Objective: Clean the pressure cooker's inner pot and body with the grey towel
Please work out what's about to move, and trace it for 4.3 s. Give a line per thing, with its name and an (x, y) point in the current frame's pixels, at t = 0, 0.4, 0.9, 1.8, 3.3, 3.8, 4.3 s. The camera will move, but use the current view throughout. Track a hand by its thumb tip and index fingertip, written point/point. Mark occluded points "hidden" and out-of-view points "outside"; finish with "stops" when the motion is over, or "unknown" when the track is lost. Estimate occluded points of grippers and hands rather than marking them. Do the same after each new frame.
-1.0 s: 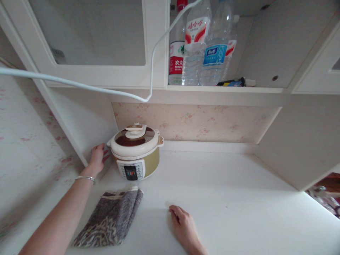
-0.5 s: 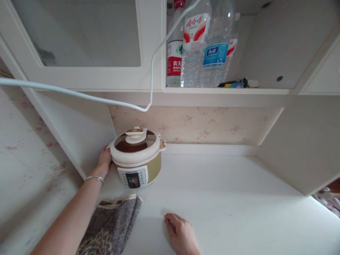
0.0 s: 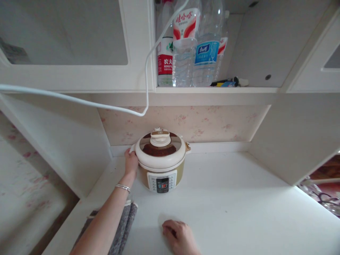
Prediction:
gold and white pressure cooker body: (166, 172) (179, 171) (181, 171) (184, 170) stops
white and brown cooker lid: (160, 146) (178, 145) (179, 146) (184, 143) (238, 170) (243, 172) (238, 174)
right hand: (166, 227)/(162, 230) (189, 156)/(187, 154) (177, 137)/(177, 129) (179, 130)/(183, 125) (239, 170)/(235, 162) (233, 172)/(229, 172) (222, 178)/(225, 178)

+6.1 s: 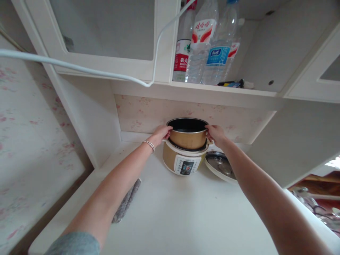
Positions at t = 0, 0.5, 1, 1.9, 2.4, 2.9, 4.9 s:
gold and black inner pot: (188, 133) (160, 118) (132, 149) (134, 156) (135, 156) (134, 157) (138, 162)
grey patterned towel: (126, 201) (126, 201) (126, 201) (126, 201) (103, 211) (136, 232) (120, 165)
left hand: (173, 127)/(171, 130) (137, 119)/(133, 124) (114, 153)/(108, 157) (119, 158)/(116, 160) (119, 159)/(117, 161) (120, 161)/(118, 161) (118, 155)/(119, 153)
right hand: (205, 126)/(206, 130) (187, 113)/(189, 118) unknown

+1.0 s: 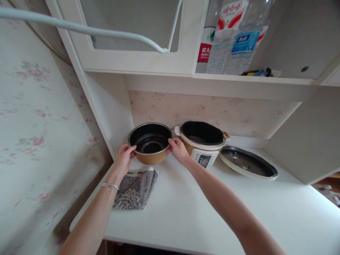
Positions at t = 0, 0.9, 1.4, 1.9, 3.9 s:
gold and black inner pot: (151, 143) (151, 150) (151, 150) (151, 151) (155, 155)
grey patterned towel: (134, 189) (134, 189) (139, 202) (168, 222) (150, 160)
left hand: (136, 146)/(131, 150) (138, 151)/(136, 154) (138, 152)/(136, 154) (139, 154)/(137, 155) (137, 149)/(136, 147)

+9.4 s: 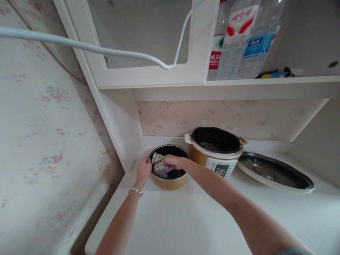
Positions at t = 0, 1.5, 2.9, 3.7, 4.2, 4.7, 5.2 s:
grey patterned towel: (160, 165) (187, 164) (185, 168) (185, 169) (185, 170) (186, 170) (187, 167)
left hand: (150, 159)/(152, 160) (146, 164)/(145, 160) (154, 176)/(154, 168) (156, 184)/(158, 175) (153, 171)/(152, 167) (154, 173)/(151, 165) (155, 171)/(154, 165)
right hand: (161, 163)/(159, 164) (186, 174)/(188, 161) (180, 180)/(183, 166) (180, 185)/(182, 167) (181, 184)/(184, 167) (182, 184)/(184, 166) (183, 181)/(185, 164)

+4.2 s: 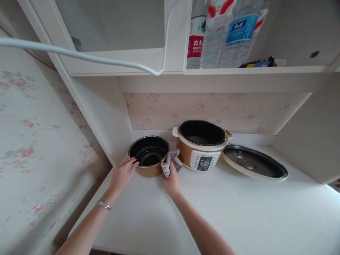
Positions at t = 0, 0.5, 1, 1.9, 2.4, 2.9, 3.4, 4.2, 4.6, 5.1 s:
gold and black inner pot: (149, 155) (149, 156) (151, 154) (151, 151) (152, 149) stops
grey patterned towel: (171, 162) (171, 162) (173, 159) (169, 160) (169, 156) (169, 156) (146, 169) (178, 182) (173, 188) (184, 195)
left hand: (137, 164)/(137, 160) (138, 166)/(136, 158) (139, 164)/(139, 158) (142, 160)/(143, 158) (139, 154)/(141, 151) (138, 152)/(140, 149) (143, 154)/(144, 158) (185, 200)/(175, 178) (170, 188)/(173, 184) (181, 191)/(182, 187)
right hand: (166, 176)/(169, 159) (166, 176)/(170, 159) (168, 173)/(170, 157) (164, 173)/(166, 157) (164, 168)/(166, 154) (164, 168)/(166, 153) (148, 183)/(143, 168) (181, 187)/(174, 182) (193, 179)/(187, 182) (201, 184)/(197, 179)

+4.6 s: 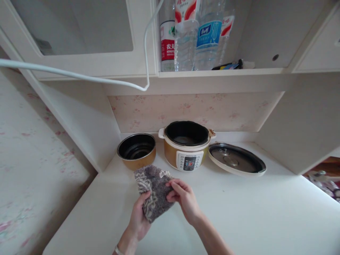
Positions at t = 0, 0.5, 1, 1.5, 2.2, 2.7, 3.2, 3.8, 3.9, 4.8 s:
grey patterned towel: (154, 191) (167, 197) (172, 198) (169, 192) (182, 207) (172, 209) (171, 209) (174, 213) (174, 213) (173, 216)
left hand: (152, 191)/(157, 186) (162, 194)/(166, 189) (172, 220)/(170, 191) (147, 191)/(156, 187) (153, 204)/(154, 200) (139, 200)/(138, 193) (151, 199)/(154, 198) (144, 232)/(154, 228) (148, 231)/(155, 228) (153, 184)/(155, 177)
right hand: (173, 181)/(169, 183) (182, 185)/(181, 180) (180, 186)/(169, 192) (168, 206)/(162, 203) (211, 208)/(211, 202) (195, 194)/(191, 180) (194, 189)/(190, 187) (201, 221)/(196, 197) (199, 220)/(194, 197) (193, 189)/(193, 180)

